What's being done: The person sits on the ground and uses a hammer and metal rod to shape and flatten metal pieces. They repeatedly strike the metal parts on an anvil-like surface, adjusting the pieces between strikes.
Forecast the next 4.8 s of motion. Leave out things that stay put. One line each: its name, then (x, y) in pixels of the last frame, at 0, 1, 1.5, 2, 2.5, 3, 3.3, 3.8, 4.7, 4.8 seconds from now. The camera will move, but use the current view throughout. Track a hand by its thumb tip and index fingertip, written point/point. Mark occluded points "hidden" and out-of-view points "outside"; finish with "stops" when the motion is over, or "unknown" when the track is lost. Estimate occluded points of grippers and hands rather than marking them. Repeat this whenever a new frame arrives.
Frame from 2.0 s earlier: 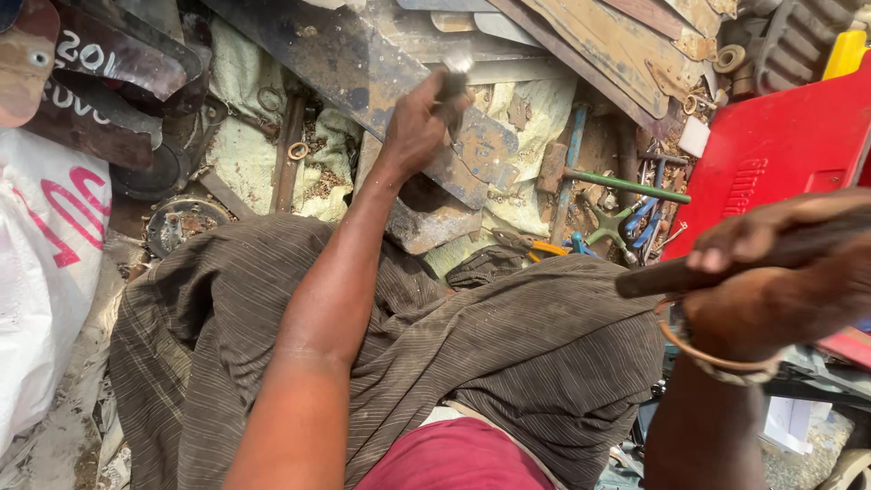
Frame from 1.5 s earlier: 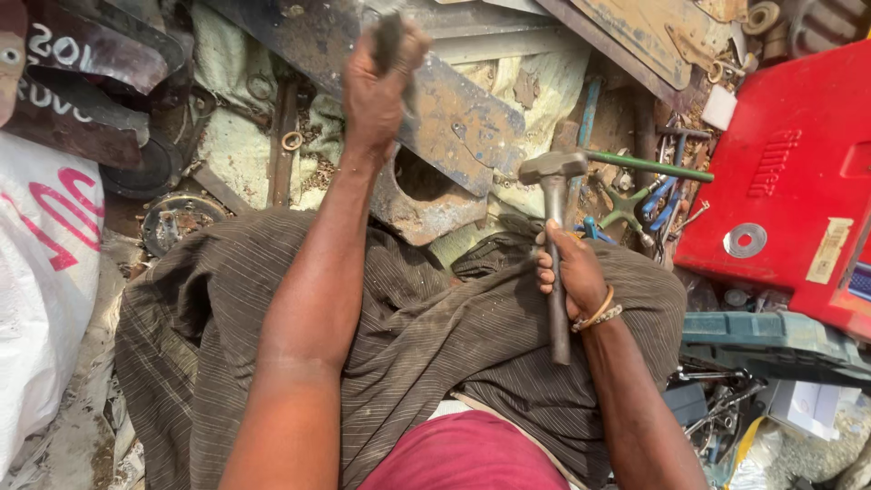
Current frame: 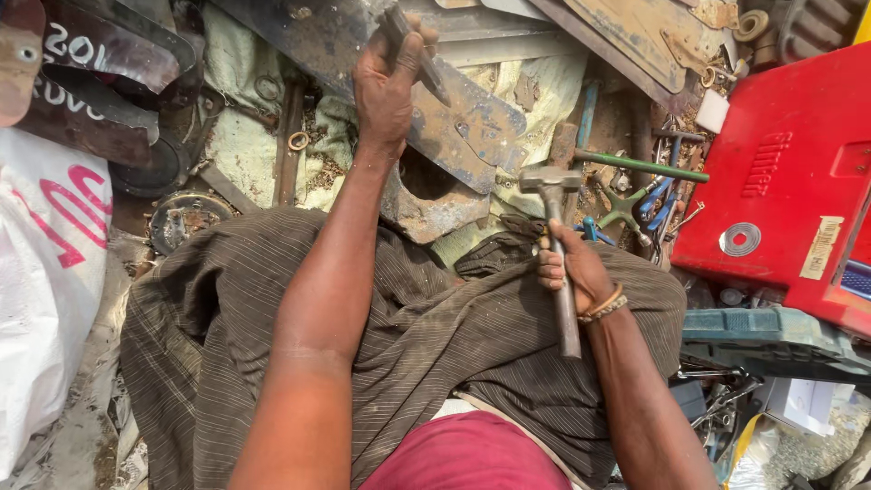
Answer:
steel hammer: (557, 231) (519, 229) (519, 229) (519, 229) (519, 229) (519, 229) (519, 229) (519, 229) hidden hidden
steel chisel rod: (415, 57) (461, 44) (491, 63) (465, 42) (479, 77) (494, 72) (495, 79) (499, 86) (501, 101) (500, 84)
rusty dark blue fan blade: (340, 54) (365, 53) (363, 40) (353, 23) (341, 58) (361, 55) (356, 59) (354, 61) (335, 60) (335, 60)
left hand: (420, 45)/(428, 32) (470, 53)/(477, 50) (505, 87)/(503, 70) (461, 39)/(472, 36) (500, 94)/(496, 71) (501, 101)/(501, 75) (503, 104)/(503, 80) (502, 111)/(506, 90) stops
right hand: (552, 225)/(546, 242) (493, 160)/(503, 137) (483, 163)/(482, 134) (490, 121)/(483, 131) (482, 167)/(476, 142) (490, 168)/(480, 142) (489, 169)/(479, 144) (489, 171)/(484, 146) (569, 202)/(580, 189) (544, 201)/(552, 194)

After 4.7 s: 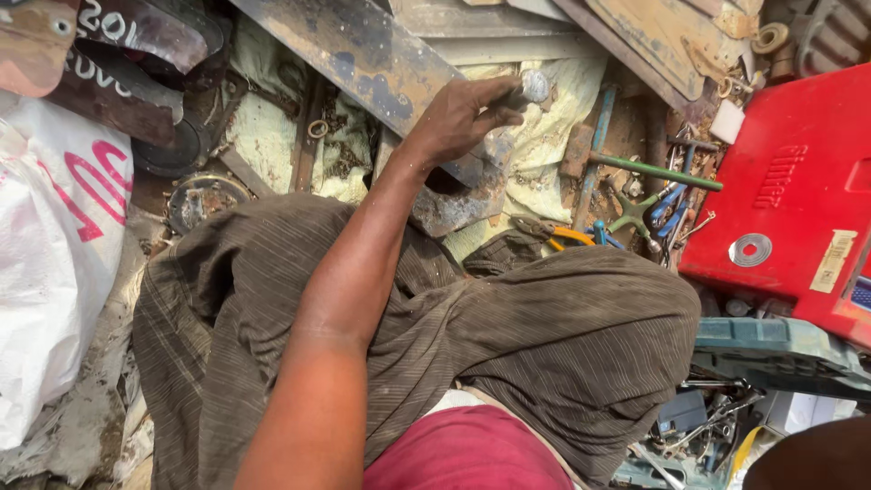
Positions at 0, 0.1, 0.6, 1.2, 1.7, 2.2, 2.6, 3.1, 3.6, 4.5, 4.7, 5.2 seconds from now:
steel hammer: hidden hidden hidden (540, 284) (516, 280) (491, 272) (491, 272) (491, 272) (491, 272) (843, 330) (771, 243) (818, 181)
steel chisel rod: (520, 94) (519, 76) (524, 91) (466, 53) (463, 54) (462, 44) (481, 45) (502, 64) (511, 79) (504, 107) stops
rusty dark blue fan blade: (357, 54) (357, 54) (357, 54) (357, 54) (357, 54) (378, 32) (366, 51) (366, 53) stops
small rusty metal bracket: hidden hidden hidden (495, 122) (495, 122) (519, 73) (500, 100) hidden hidden hidden hidden hidden
left hand: (517, 112)/(524, 85) (517, 109)/(526, 81) (520, 113)/(522, 99) (469, 47)/(469, 42) (464, 42)/(461, 36) (460, 35)/(458, 29) (494, 71)/(493, 62) (510, 98)/(506, 82) (512, 107)/(520, 85) (509, 122)/(519, 103) (515, 128)/(519, 110) (512, 132)/(513, 108)
right hand: (585, 198)/(596, 186) (559, 197)/(567, 191) (676, 216)/(692, 214) (511, 294)/(521, 295) (497, 273)/(533, 238) (524, 103)/(541, 83) (499, 133)/(517, 120) (496, 132)/(515, 114) (505, 160)/(546, 136) (717, 264)/(751, 246) (583, 223)/(599, 213) (620, 232)/(636, 218)

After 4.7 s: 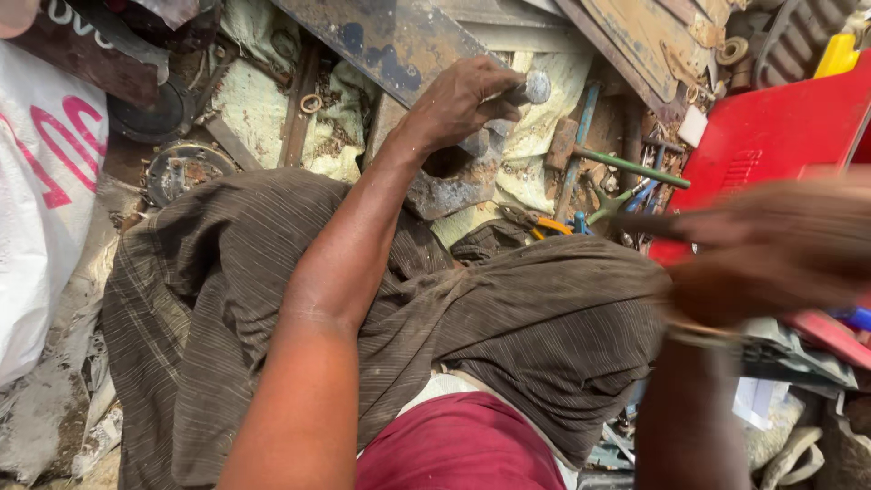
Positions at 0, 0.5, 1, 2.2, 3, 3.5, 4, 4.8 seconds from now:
steel hammer: (776, 229) (821, 172) (816, 228) (475, 288) stops
steel chisel rod: (523, 91) (524, 90) (519, 91) (300, 86) stops
rusty dark blue fan blade: (370, 34) (370, 34) (370, 34) outside outside outside (343, 6) (343, 30)
small rusty metal bracket: hidden hidden hidden (501, 69) (516, 91) (503, 86) (507, 86) (501, 94)
blue-handled screwdriver: (580, 223) (580, 223) (580, 223) (580, 223) (580, 223) (580, 223) (574, 166) (562, 40)
left hand: (522, 116)/(527, 97) (518, 120)/(520, 96) (515, 110)/(513, 100) (447, 61)/(437, 44) (483, 99)/(473, 95) (448, 35)/(433, 36) (471, 85)/(460, 60) (467, 155)/(478, 49)
right hand: (589, 211)/(604, 201) (623, 220)/(639, 207) (641, 171)/(660, 172) (592, 93)/(603, 77) (597, 178)/(594, 178) (578, 229)/(582, 216) (588, 214)/(600, 205) outside/(591, 4)

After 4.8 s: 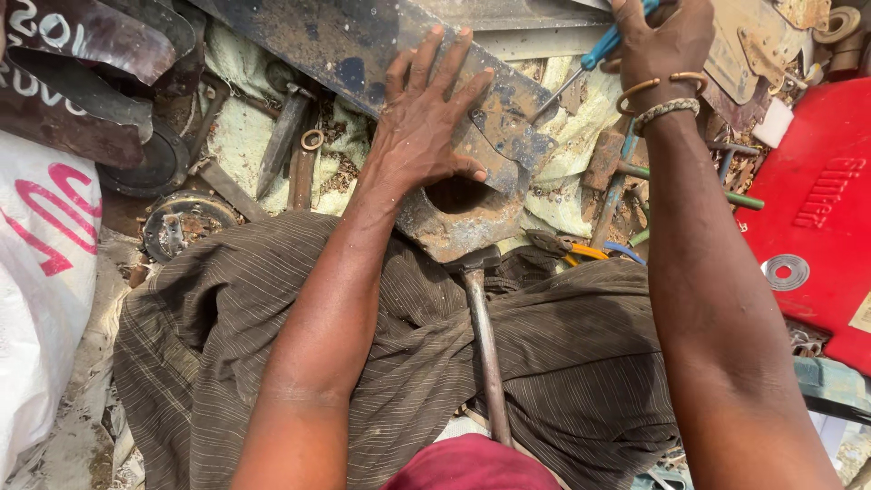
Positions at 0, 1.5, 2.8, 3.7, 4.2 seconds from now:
rusty dark blue fan blade: (340, 54) (335, 39) (388, 16) (439, 73) outside
blue-handled screwdriver: (592, 57) (677, 128) (589, 214) stops
left hand: (478, 188)/(492, 71) (488, 159)/(488, 106) outside (329, 289)/(308, 269) (342, 273)/(316, 253)
right hand: outside/(630, 11) (683, 106)/(696, 99) (471, 127)/(472, 107) (567, 206)/(570, 174) (464, 58)/outside

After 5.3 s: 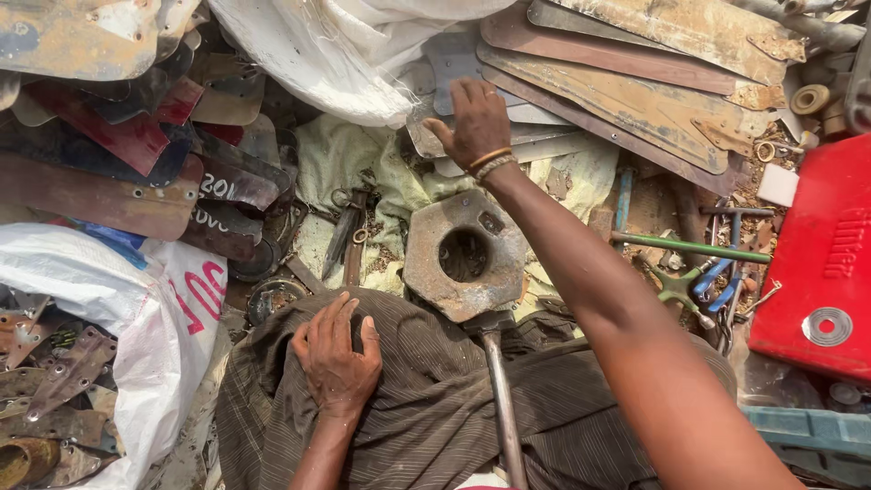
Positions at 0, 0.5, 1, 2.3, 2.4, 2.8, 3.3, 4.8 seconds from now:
blue fan blade with bracket: (456, 65) (457, 137) (459, 201) (353, 201) (356, 199) (367, 201) (357, 200) (395, 202)
left hand: (368, 319)/(351, 299) (372, 304)/(352, 284) (397, 311)/(380, 307) (338, 222)/(350, 236) (338, 221)/(350, 237) (343, 219)/(358, 225) (343, 222)/(361, 232) (372, 201)/(387, 195)
right hand: (437, 125)/(461, 98) (471, 64)/(489, 71) (644, 298)/(644, 287) (470, 193)/(471, 197) (497, 192)/(496, 194) (496, 204)/(496, 212) (500, 214)/(507, 212) outside

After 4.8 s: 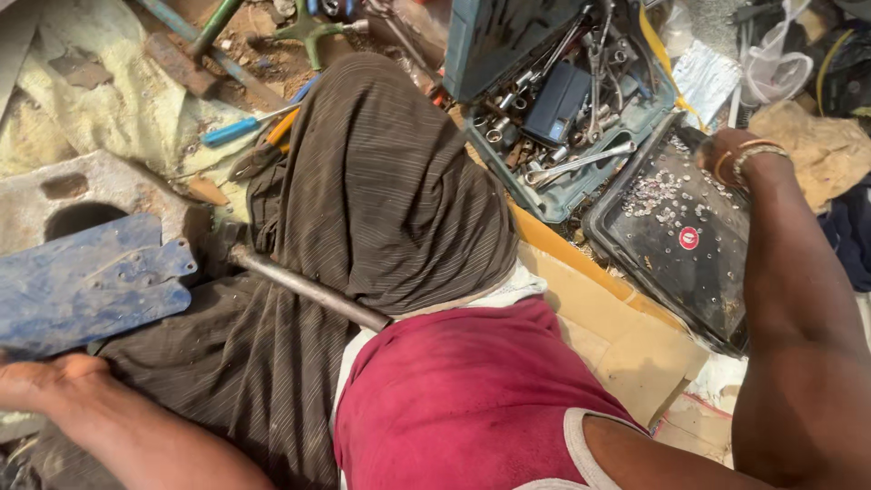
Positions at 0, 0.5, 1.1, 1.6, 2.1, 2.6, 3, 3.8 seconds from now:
steel hammer: (293, 280) (309, 285) (316, 282) (298, 257) (217, 236) (138, 194) (103, 231) (160, 218)
blue fan blade with bracket: (54, 293) outside (53, 300) (77, 281) (108, 267) (96, 262) (77, 279) (89, 260)
left hand: (15, 327)/(35, 297) (19, 331)/(0, 352) (17, 327)/(34, 346) (73, 300)/(54, 319) (91, 294)/(72, 321) (82, 288)/(62, 317) (78, 295)/(64, 320) (68, 282)/(43, 318)
right hand: (694, 159)/(703, 145) (320, 307)/(296, 264) (300, 278)/(296, 285) (298, 279)/(301, 266) (268, 286)/(273, 270) (130, 270)/(142, 235) (236, 294)/(244, 278) (216, 290)/(229, 282)

